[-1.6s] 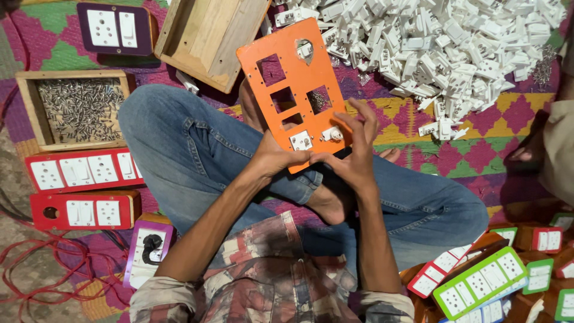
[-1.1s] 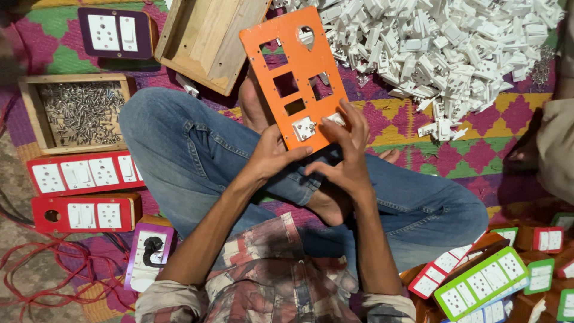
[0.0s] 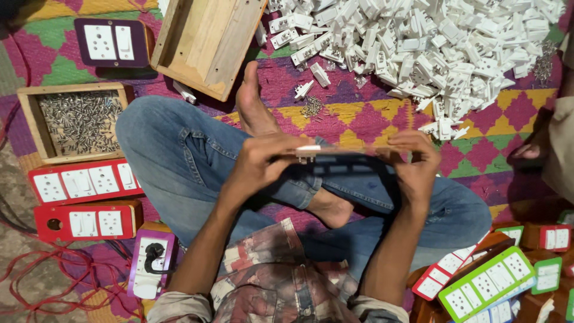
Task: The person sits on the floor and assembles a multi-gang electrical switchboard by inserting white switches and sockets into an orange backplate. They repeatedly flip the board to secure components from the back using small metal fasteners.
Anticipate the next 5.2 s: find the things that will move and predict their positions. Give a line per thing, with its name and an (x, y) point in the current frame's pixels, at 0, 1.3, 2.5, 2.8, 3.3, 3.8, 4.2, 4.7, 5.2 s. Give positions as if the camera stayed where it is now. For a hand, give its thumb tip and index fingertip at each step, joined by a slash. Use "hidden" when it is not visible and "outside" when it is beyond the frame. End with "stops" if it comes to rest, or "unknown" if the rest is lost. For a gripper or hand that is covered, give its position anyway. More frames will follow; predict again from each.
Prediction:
orange switchboard backplate: (345, 154) (285, 83) (293, 88) (296, 89) (299, 93) stops
left hand: (293, 160)/(305, 141) (258, 126)/(257, 112) (270, 133)/(270, 121) (273, 133)/(273, 121) (280, 137)/(283, 127) (283, 139)/(284, 130) (283, 138)/(283, 129) (281, 136)/(281, 125) (284, 137)/(282, 131)
right hand: (385, 148)/(394, 140) (352, 114)/(354, 100) (346, 115)/(347, 106) (359, 124)/(363, 122) (296, 165)/(298, 159) (287, 161)/(292, 155) (288, 158)/(294, 153) (293, 158)/(298, 154) (290, 158)/(293, 152)

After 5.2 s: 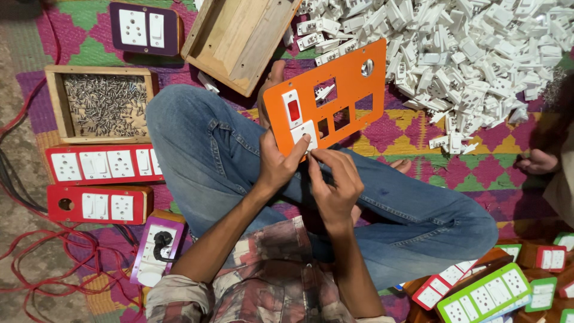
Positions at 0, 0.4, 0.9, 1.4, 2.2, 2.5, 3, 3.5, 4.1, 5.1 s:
orange switchboard backplate: (326, 99) (323, 99) (319, 101) (334, 116) (318, 168) (316, 163) (307, 160) (305, 143) (307, 152) (307, 156)
left hand: (306, 137)/(304, 130) (305, 136)/(303, 129) (300, 134)/(298, 124) (304, 137)/(307, 123) (297, 157)/(323, 146) (294, 152)/(329, 142) (288, 146)/(326, 129) (274, 121)/(286, 70) (280, 124)/(291, 78) (281, 127)/(316, 105)
right hand: (312, 157)/(316, 151) (309, 158)/(313, 152) (301, 164)/(306, 151) (314, 157)/(315, 151) (356, 141)/(350, 136) (349, 140)/(349, 140) (343, 134)/(344, 133) (343, 113)/(346, 106) (350, 116)/(352, 113) (338, 129)/(341, 121)

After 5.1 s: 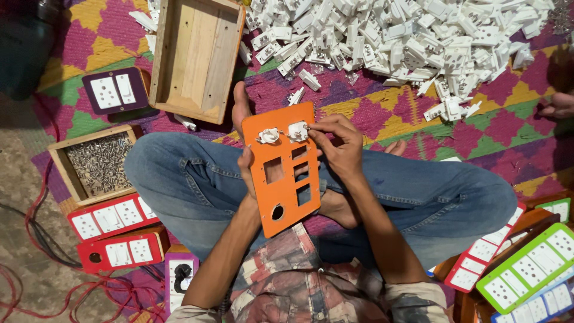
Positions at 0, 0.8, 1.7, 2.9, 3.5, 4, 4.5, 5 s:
orange switchboard backplate: (283, 168) (282, 170) (278, 167) (278, 168) (276, 172) (336, 138) (293, 106) (257, 92)
left hand: (245, 149)/(282, 116) (235, 149)/(270, 107) (229, 152)/(239, 91) (229, 151)/(246, 99) (225, 184)/(239, 101) (276, 150)/(268, 121) (264, 140)/(261, 130) (246, 135)/(239, 127)
right hand: (311, 132)/(313, 124) (312, 135)/(315, 127) (304, 152)/(312, 133) (302, 152)/(312, 135) (316, 239)/(295, 176) (381, 144)/(382, 135) (369, 97)/(358, 91) (316, 89)/(317, 76)

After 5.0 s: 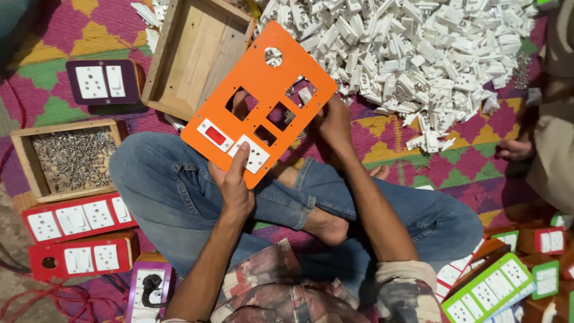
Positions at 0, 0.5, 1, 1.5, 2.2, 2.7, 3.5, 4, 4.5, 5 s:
orange switchboard backplate: (260, 104) (275, 114) (289, 123) (288, 124) (268, 112) (283, 121) (300, 132) (311, 142) (333, 140) (337, 142)
white rocker switch: (305, 94) (305, 165) (287, 163) (278, 162) (267, 148) (276, 160) (281, 165) (295, 174) (317, 168) (320, 168)
left hand: (244, 146)/(237, 137) (266, 153)/(259, 144) (286, 166)/(276, 153) (282, 162)/(273, 150) (266, 152)/(251, 143) (280, 162)/(269, 149) (288, 170)/(268, 149) (289, 167)/(270, 132) (315, 190)/(322, 168) (316, 189)/(322, 163)
right hand: (313, 108)/(315, 96) (313, 169)/(319, 160) (306, 162)/(307, 158) (298, 172)/(304, 168) (315, 121)/(319, 120) (362, 143)/(362, 140) (296, 159)/(313, 146) (359, 134)/(359, 127) (377, 135)/(376, 135) (377, 140)/(376, 137)

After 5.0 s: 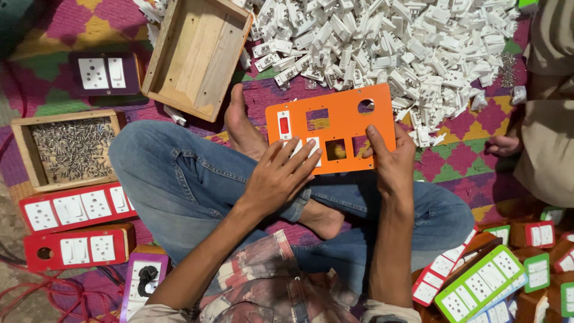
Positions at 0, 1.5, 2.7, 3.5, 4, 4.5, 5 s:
orange switchboard backplate: (331, 131) (246, 95) (285, 110) (288, 113) (293, 116) (282, 112) (283, 111)
white rocker switch: (314, 152) (245, 122) (274, 135) (277, 137) (285, 140) (271, 134) (271, 135)
left hand: (311, 176)/(317, 150) (241, 149)/(242, 120) (259, 147)/(275, 127) (260, 149)/(277, 131) (272, 155)/(280, 142) (252, 147)/(272, 126) (248, 149)/(259, 116)
right hand: (369, 129)/(369, 126) (321, 119)/(322, 114) (299, 143)/(301, 134) (288, 142)/(293, 135) (293, 137)/(298, 140) (285, 151)/(288, 138) (278, 157)/(292, 140)

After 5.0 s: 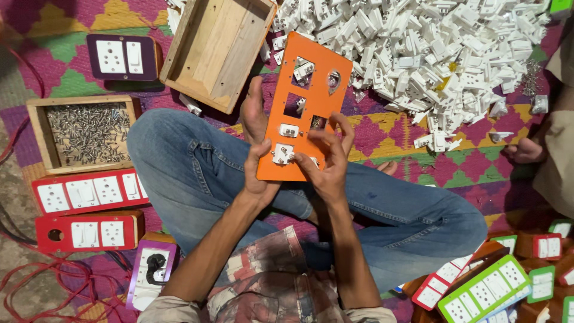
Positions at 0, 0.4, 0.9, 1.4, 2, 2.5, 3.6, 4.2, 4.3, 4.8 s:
orange switchboard backplate: (303, 108) (304, 107) (305, 106) (304, 107) (326, 123) (294, 125) (296, 126) (300, 125) (302, 126) (304, 129)
white rocker switch: (289, 131) (289, 131) (289, 131) (290, 131) (321, 156) (311, 153) (318, 150) stops
left hand: (266, 144)/(277, 111) (265, 145)/(280, 113) (265, 143)/(292, 118) (271, 147)/(294, 124) (323, 167)/(296, 125) (301, 155)/(282, 124) (309, 152)/(283, 124) (311, 151)/(281, 124) (311, 153)/(280, 124) (312, 158)/(282, 131)
right hand: (295, 154)/(311, 138) (294, 156)/(306, 135) (294, 156)/(307, 143) (297, 155)/(309, 143) (341, 150)/(337, 134) (357, 128)/(341, 121) (356, 112)/(357, 113) (338, 157)/(340, 157) (335, 156)/(338, 156) (330, 152)/(343, 147)

